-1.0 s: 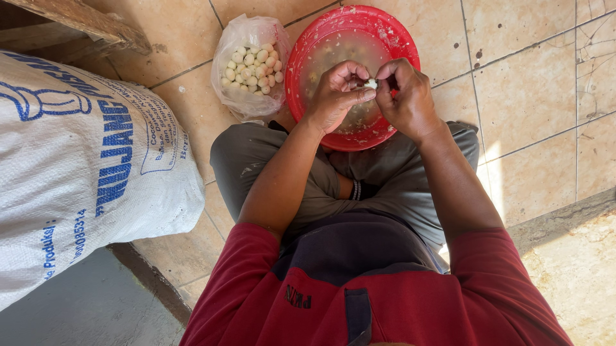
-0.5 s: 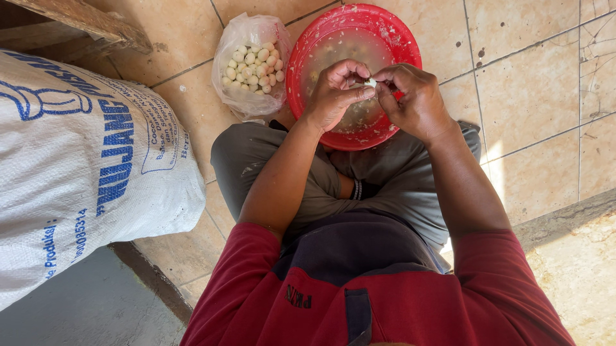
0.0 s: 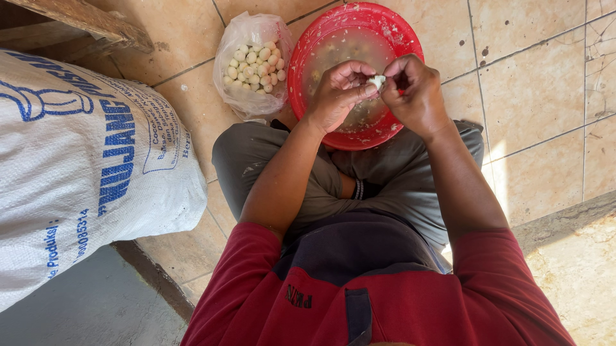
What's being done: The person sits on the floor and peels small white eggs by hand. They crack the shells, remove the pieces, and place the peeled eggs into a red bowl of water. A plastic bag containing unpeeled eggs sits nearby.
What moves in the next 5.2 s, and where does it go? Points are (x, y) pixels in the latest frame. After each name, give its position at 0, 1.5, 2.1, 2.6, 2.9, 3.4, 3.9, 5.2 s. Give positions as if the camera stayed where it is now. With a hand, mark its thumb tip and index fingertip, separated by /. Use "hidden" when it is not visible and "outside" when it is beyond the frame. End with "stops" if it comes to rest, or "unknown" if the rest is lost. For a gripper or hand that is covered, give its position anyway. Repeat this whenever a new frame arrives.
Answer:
left hand: (370, 89)/(371, 75) (371, 90)/(373, 72) (372, 88)/(375, 61) (362, 77)/(371, 62) (366, 79)/(372, 59) (373, 88)/(378, 65) (368, 88)/(371, 66) (328, 87)/(332, 69)
right hand: (387, 78)/(391, 74) (379, 80)/(379, 74) (387, 78)/(388, 71) (393, 71)/(392, 64) (389, 73)/(388, 68) (401, 71)/(396, 71) (376, 78)/(378, 72) (366, 77)/(364, 59)

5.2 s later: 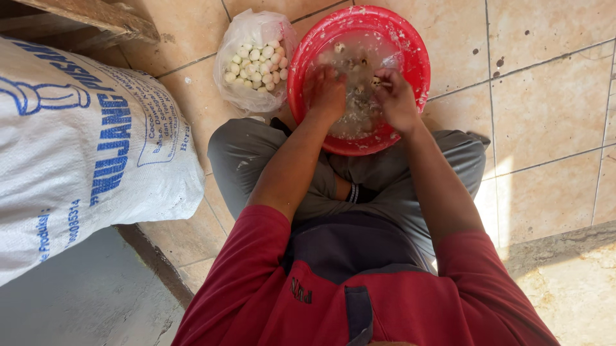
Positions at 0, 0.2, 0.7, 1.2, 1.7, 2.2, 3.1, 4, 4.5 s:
small speckled quail egg: (377, 82) (372, 87) (357, 101) (384, 114) (377, 113) (369, 109) (366, 108) (376, 114) hidden
left hand: (338, 95)/(343, 77) (349, 93)/(348, 74) (351, 103)/(349, 94) (382, 113)/(380, 98) (373, 114)/(377, 102) (365, 114)/(374, 98) (360, 114)/(369, 96) (365, 116)/(379, 102) (345, 96)/(350, 88)
right hand: (377, 89)/(376, 71) (368, 113)/(364, 106) (359, 109)/(356, 99) (397, 124)/(398, 117) (389, 114)/(396, 107) (396, 115)/(396, 112) (399, 108)/(397, 103) (391, 119)/(390, 114) (410, 97)/(405, 96)

